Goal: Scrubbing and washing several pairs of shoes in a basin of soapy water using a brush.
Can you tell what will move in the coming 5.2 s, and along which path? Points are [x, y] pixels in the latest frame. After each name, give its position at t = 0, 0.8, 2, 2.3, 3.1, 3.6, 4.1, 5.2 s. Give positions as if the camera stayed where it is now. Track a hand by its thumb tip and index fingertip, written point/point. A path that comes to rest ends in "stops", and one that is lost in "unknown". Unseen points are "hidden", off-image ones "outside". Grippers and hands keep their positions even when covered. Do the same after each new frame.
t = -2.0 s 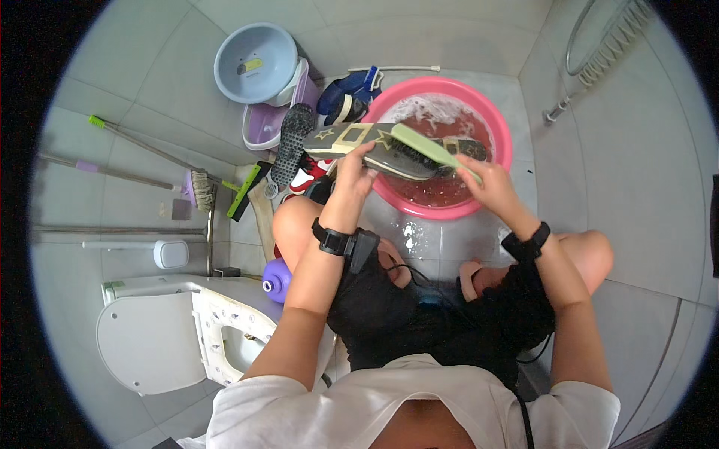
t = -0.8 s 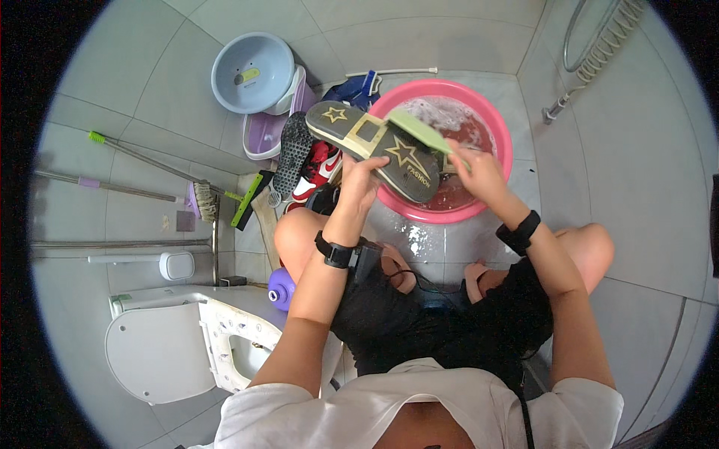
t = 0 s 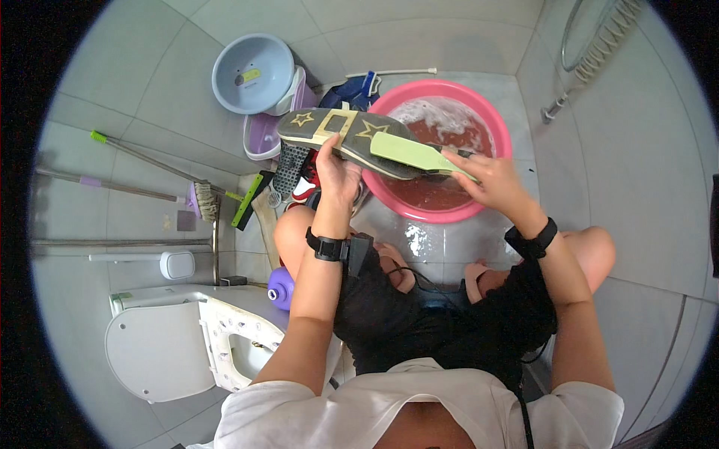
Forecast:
gray fur-lined slipper with star-patterned sole: [351, 139] [358, 140] [363, 146] [372, 145] [351, 152] [347, 155] [346, 157] [367, 139]
light green scrub brush: [420, 157] [416, 145] [478, 180] [460, 205] [418, 156] [412, 165] [406, 165] [437, 119]
left hand: [340, 137]/[343, 124] [348, 135]/[342, 122] [339, 137]/[349, 122] [353, 140]/[350, 123] [339, 141]/[331, 142] [329, 146]/[321, 146] [331, 146]/[325, 142] [356, 135]/[346, 122]
right hand: [457, 178]/[447, 153] [448, 178]/[439, 152] [487, 190]/[488, 192] [459, 206]/[461, 205] [450, 182]/[447, 158] [448, 191]/[440, 165] [443, 188]/[436, 164] [463, 147]/[460, 129]

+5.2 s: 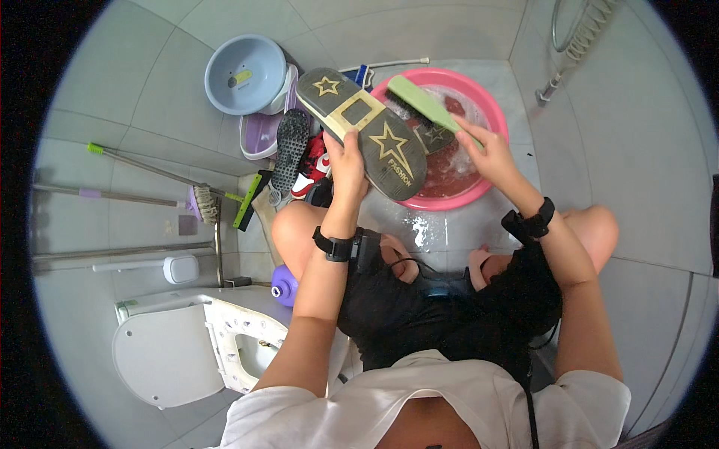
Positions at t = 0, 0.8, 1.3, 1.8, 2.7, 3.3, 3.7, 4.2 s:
gray fur-lined slipper with star-patterned sole: [364, 132] [368, 145] [352, 147] [339, 149] [408, 149] [428, 161] [414, 152] [372, 155]
light green scrub brush: [431, 109] [461, 183] [434, 122] [410, 143] [412, 100] [427, 93] [433, 97] [490, 140]
left hand: [352, 129]/[342, 117] [337, 132]/[352, 122] [336, 134]/[332, 132] [331, 139]/[320, 138] [374, 137]/[393, 146] [416, 136]/[406, 123] [379, 120]/[368, 124] [334, 144]/[324, 148]
right hand: [460, 135]/[455, 118] [471, 189]/[474, 188] [462, 147]/[460, 134] [442, 165]/[439, 150] [429, 155]/[429, 120] [433, 138]/[441, 122] [454, 133]/[452, 114] [493, 152]/[495, 142]

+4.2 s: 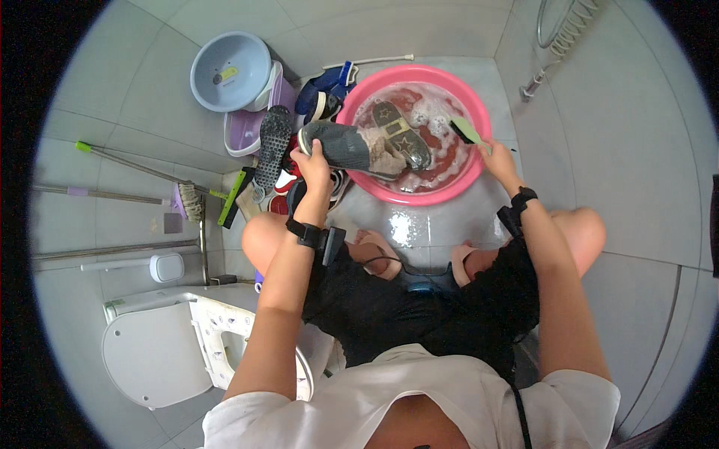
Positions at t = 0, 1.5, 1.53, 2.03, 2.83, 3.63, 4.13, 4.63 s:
gray fur-lined slipper with star-patterned sole: [353, 150] [430, 151] [434, 178] stops
light green scrub brush: [472, 136] [494, 98] [494, 98] [493, 109] [486, 121] [490, 130] [485, 126] [477, 127]
left hand: [315, 138]/[305, 143] [401, 167]/[400, 136] [408, 179]/[410, 148] [433, 363]/[436, 345] [490, 351]/[504, 350] [416, 344]/[420, 340] [441, 356]/[458, 359] [450, 349]/[486, 360]
right hand: [475, 148]/[477, 138] [505, 123]/[505, 127] [507, 123]/[508, 128] [494, 124]/[498, 131] [481, 122]/[483, 131] [483, 121]/[480, 128] [479, 123]/[477, 126] [468, 118]/[468, 125]

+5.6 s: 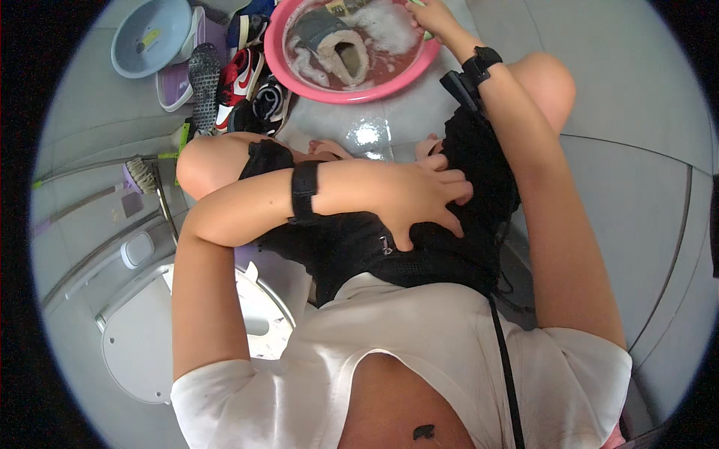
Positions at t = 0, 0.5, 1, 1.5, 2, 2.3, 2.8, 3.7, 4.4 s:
gray fur-lined slipper with star-patterned sole: [333, 46] [333, 46] [333, 46] [333, 46] [333, 46] [333, 46] [333, 17] outside outside
light green scrub brush: [419, 8] [426, 33] [426, 34] [418, 7] outside [390, 15] [429, 9] outside outside
left hand: [406, 243]/[455, 236] [414, 257]/[408, 243] [418, 269]/[413, 245] [396, 253]/[367, 251] [484, 257]/[473, 250] [370, 63]/[373, 63] [342, 36]/[354, 43] outside outside
right hand: [404, 3]/[405, 12] [406, 3]/[407, 10] [399, 1]/[403, 11] [408, 3]/[410, 11] [398, 12]/[404, 24] [402, 28]/[408, 40] [429, 18]/[420, 29] outside/[404, 1] outside

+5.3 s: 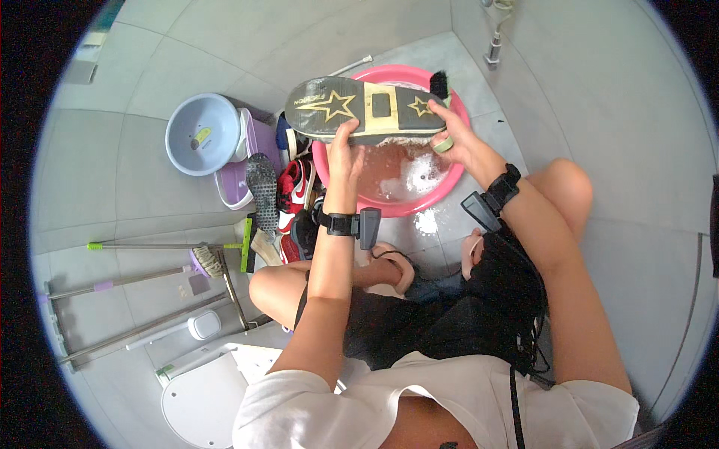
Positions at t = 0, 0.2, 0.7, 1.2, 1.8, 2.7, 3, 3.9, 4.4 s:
gray fur-lined slipper with star-patterned sole: [364, 111] [356, 113] [359, 105] [352, 110] [378, 124] [350, 115] [347, 121] [348, 133] [344, 138]
light green scrub brush: [440, 95] [426, 108] [439, 165] [425, 114] [426, 79] [427, 116] [432, 112] [427, 119] [405, 102]
left hand: [349, 122]/[351, 115] [346, 128]/[346, 114] [364, 124]/[364, 95] [353, 126]/[355, 113] [345, 115]/[358, 115] [383, 119]/[368, 105] [381, 124]/[369, 110] [390, 143]/[361, 102] [338, 143]/[344, 134]
right hand: [431, 101]/[428, 111] [417, 110]/[416, 124] [410, 136]/[414, 153] [416, 115]/[415, 130] [413, 111]/[419, 91] [421, 105]/[412, 125] [423, 104]/[418, 129] [419, 109]/[406, 137] [408, 123]/[420, 118]

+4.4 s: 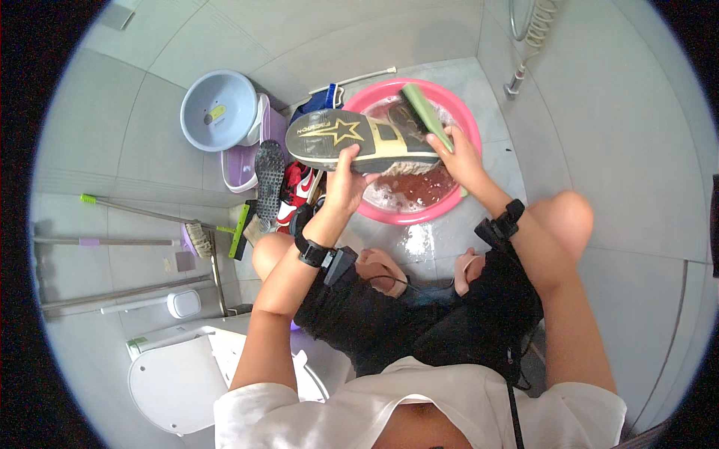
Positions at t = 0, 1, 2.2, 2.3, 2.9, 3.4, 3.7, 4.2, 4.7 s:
gray fur-lined slipper with star-patterned sole: [362, 143] [329, 136] [398, 134] [402, 136] [364, 144] [364, 147] [347, 157] [370, 163] [364, 163]
light green scrub brush: [429, 119] [398, 129] [445, 114] [449, 117] [440, 188] [442, 187] [431, 149] [406, 114] [370, 147]
left hand: [356, 146]/[362, 138] [360, 144]/[351, 131] [376, 147]/[343, 119] [383, 156]/[354, 126] [352, 154]/[350, 138] [342, 173]/[338, 151] [333, 171]/[329, 153] [343, 178]/[349, 153] [336, 183]/[346, 158]
right hand: [429, 140]/[440, 137] [415, 152]/[409, 130] [427, 156]/[433, 149] [432, 156]/[436, 152] [448, 197]/[449, 190] [450, 185]/[453, 187] [445, 161]/[449, 157] [420, 142]/[411, 124] [402, 162]/[393, 145]

